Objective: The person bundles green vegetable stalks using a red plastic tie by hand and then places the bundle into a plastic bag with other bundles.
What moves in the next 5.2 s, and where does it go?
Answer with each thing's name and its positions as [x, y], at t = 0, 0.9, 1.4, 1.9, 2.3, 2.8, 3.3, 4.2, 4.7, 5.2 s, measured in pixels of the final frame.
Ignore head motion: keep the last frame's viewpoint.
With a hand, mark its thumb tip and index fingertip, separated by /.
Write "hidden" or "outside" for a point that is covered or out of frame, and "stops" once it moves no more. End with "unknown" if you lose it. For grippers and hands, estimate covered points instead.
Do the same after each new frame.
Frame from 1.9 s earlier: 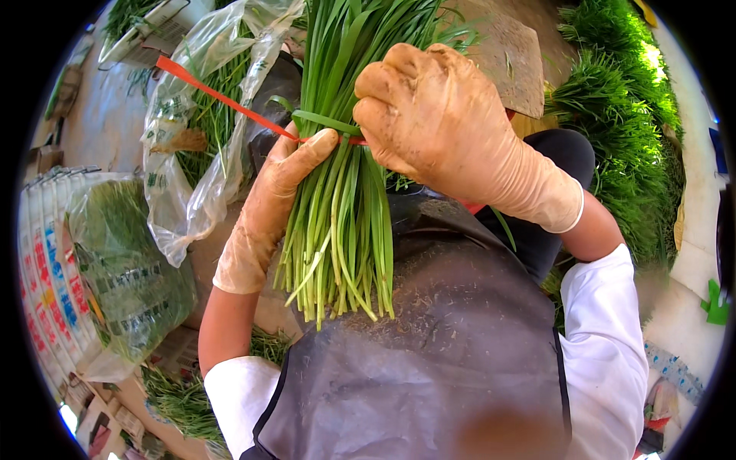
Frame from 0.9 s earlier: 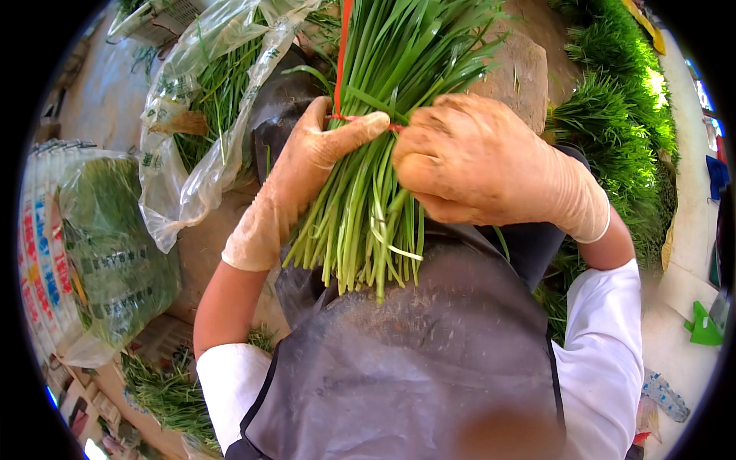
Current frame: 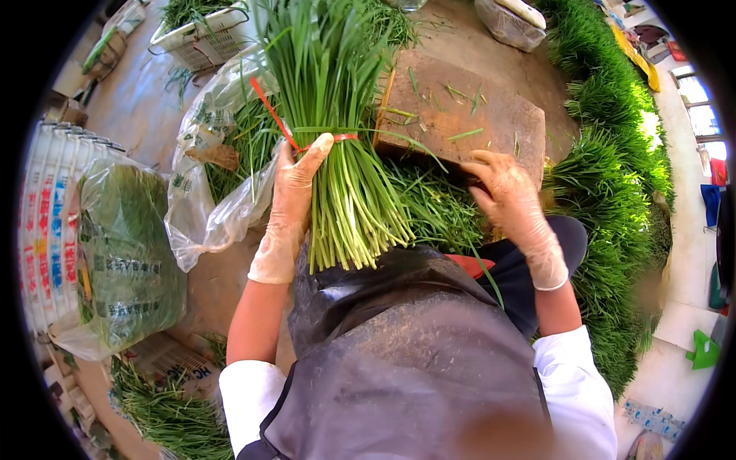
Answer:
bundle of green chives with red tie: [329, 132] [305, 130] [315, 125] [275, 131] [328, 139] [403, 169] [402, 165] [386, 158] [366, 149] [331, 143]
left hand: [330, 139]/[324, 133] [289, 134]/[305, 134] [306, 126]/[304, 115] [259, 137]/[293, 130] [332, 165]/[330, 139] [382, 183]/[397, 178] [393, 180]/[392, 153] [384, 176]/[372, 141] [362, 164]/[343, 133] [335, 156]/[325, 131]
right hand: [476, 195]/[469, 173] [499, 170]/[496, 156] [377, 157]/[383, 145] [450, 175]/[448, 148] [352, 84]/[347, 74] outside [437, 167]/[445, 152] [439, 246]/[445, 210] [436, 206]/[438, 193] [483, 244]/[487, 238]

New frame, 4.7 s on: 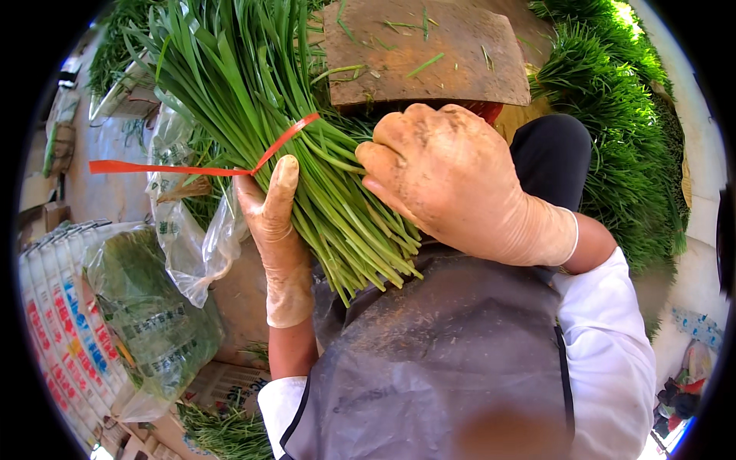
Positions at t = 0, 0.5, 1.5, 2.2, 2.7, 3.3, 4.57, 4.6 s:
bundle of green chives with red tie: [290, 138] [256, 148] [186, 189] [205, 160] [218, 160] [229, 158] [254, 158] [254, 162]
left hand: [287, 159]/[264, 130] [260, 162]/[249, 136] [179, 211]/[186, 176] [233, 198]/[201, 174] [240, 187]/[212, 166] [240, 196]/[230, 163] [249, 191]/[248, 160] [250, 190]/[247, 160]
right hand: [390, 171]/[383, 157] [456, 204]/[459, 196] [381, 180]/[369, 166] [217, 178]/[215, 138] [235, 158]/[239, 145] [242, 165]/[240, 133] [353, 51]/[354, 31] [348, 75]/[346, 47]

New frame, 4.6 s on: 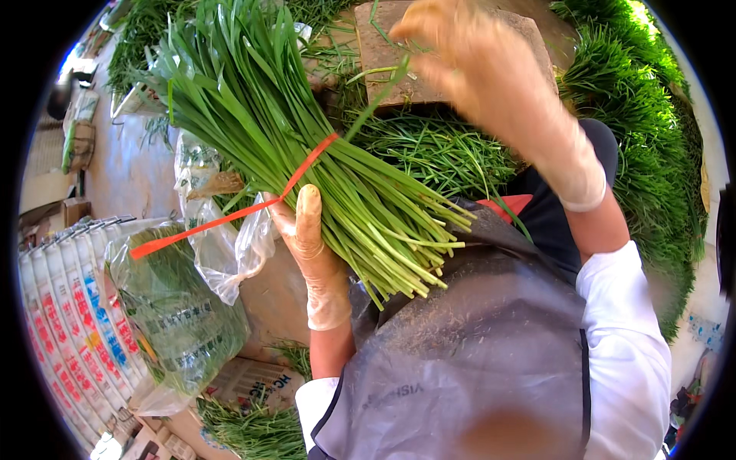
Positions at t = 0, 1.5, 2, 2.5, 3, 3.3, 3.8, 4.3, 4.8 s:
bundle of green chives with red tie: [305, 159] [335, 31] [356, 34] [348, 40] [325, 35] [325, 31] [411, 33] [387, 28] [406, 33]
left hand: [303, 186]/[295, 157] [345, 71]/[318, 42] [378, 77]/[346, 49] [377, 83]/[347, 55] [366, 97]/[329, 71] [379, 108]/[344, 74] [360, 87]/[343, 65] [378, 78]/[341, 59] [407, 79]/[377, 60]
right hand: [409, 78]/[407, 51] [413, 74]/outside [469, 58]/[449, 55] [428, 96]/[429, 73] [450, 84]/[427, 84] [509, 73]/[478, 37] [495, 27]/[458, 8] [580, 34]/[600, 25] [472, 60]/[477, 55]

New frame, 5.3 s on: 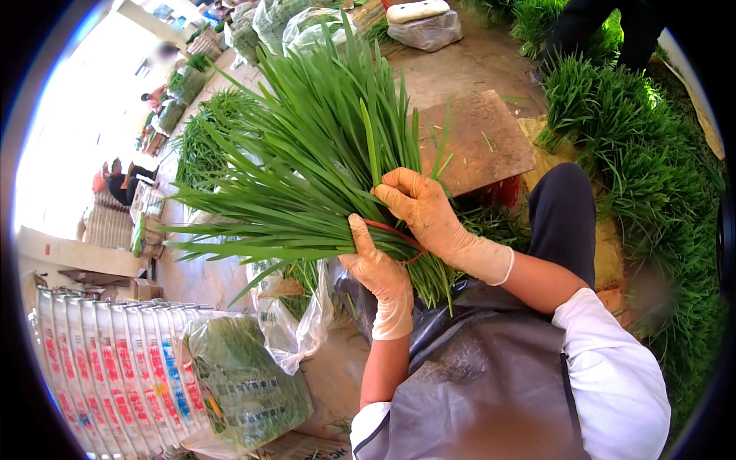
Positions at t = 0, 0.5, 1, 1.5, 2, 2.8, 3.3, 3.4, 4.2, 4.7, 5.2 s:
bundle of green chives with red tie: [345, 190] [350, 197] [345, 198] [356, 192] [372, 131] [375, 170] [370, 187] [368, 193] [322, 200] [306, 208] [262, 237]
left hand: [354, 219]/[347, 207] [371, 217]/[359, 207] [374, 220]/[361, 211] [372, 219]/[360, 210] [416, 176]/[360, 149] [380, 184]/[372, 174] [353, 220]/[368, 193] [364, 227]/[388, 202] [342, 203]/[343, 196] [322, 208]/[322, 199] [256, 225]/[271, 215]
right hand: [382, 192]/[383, 197] [357, 180]/[336, 162] [358, 193]/[362, 170] [381, 136]/[370, 139] [405, 210]/[392, 168] [408, 198]/[401, 170] [387, 188]/[373, 184] [377, 179]/[367, 185] [405, 236]/[400, 217] [394, 227]/[402, 218] [463, 223]/[462, 217]

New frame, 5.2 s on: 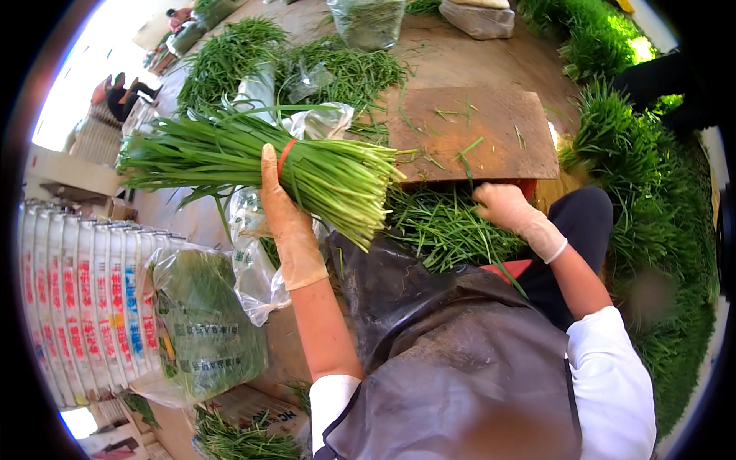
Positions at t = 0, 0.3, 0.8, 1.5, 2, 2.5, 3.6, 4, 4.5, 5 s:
bundle of green chives with red tie: [270, 163] [263, 151] [261, 167] [318, 107] [382, 64] [672, 90] [647, 296] [646, 302] [674, 328] hidden
left hand: [269, 148]/[287, 142] [285, 141]/[287, 135] [256, 161]/[271, 143] [381, 170]/[368, 138] [383, 77]/[366, 62] [625, 111]/[619, 84] [523, 112]/[512, 102] [521, 128]/[512, 117] [494, 134]/[484, 127] [441, 151]/[438, 138]
right hand: [482, 206]/[481, 199] [340, 179]/[318, 167] [473, 218]/[472, 206] [357, 78]/[373, 16] [364, 63]/outside unknown

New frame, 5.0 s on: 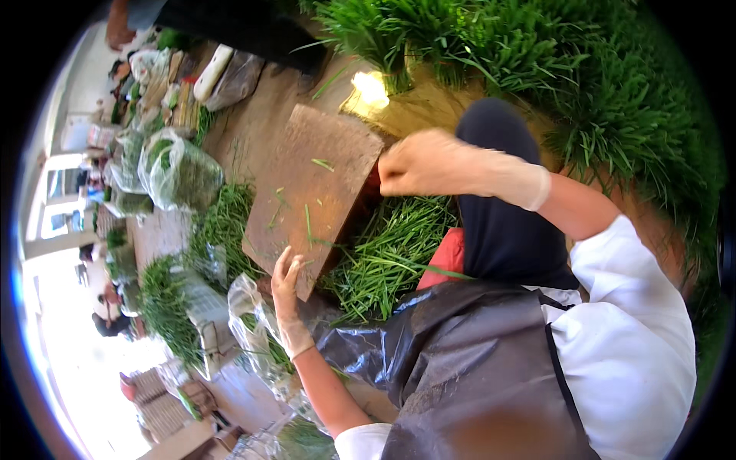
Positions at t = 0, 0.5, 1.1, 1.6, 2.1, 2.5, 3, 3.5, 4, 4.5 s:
open clear plastic bag of loose chives: [259, 328] [259, 328] [259, 328] [259, 328] [259, 328] [259, 328] [259, 328] [278, 399] [287, 374] [281, 366]
crumpled brown paper scrap: [302, 382] [302, 382] [302, 382] [302, 382] [302, 382] [305, 384] [332, 434] outside hidden hidden
loose red plastic tie: hidden hidden hidden hidden hidden [371, 173] [266, 142] [291, 229] hidden hidden
left hand: [297, 260]/[290, 245] [386, 265]/[374, 236] [383, 287]/[383, 276] [331, 380]/[322, 383] [320, 382]/[322, 379] [304, 383]/[308, 382] [340, 433]/[335, 429] [353, 405]/[352, 399] [283, 389]/[279, 389] [267, 344]/[263, 351]
right hand: [400, 188]/[402, 177] [412, 191]/[421, 183] [426, 256]/[416, 236] [395, 164]/[406, 161] [401, 145]/[405, 147] [383, 155]/[390, 153] [300, 169]/[299, 171] [284, 289]/[287, 281] [226, 325]/[219, 321] [249, 340]/[254, 334]

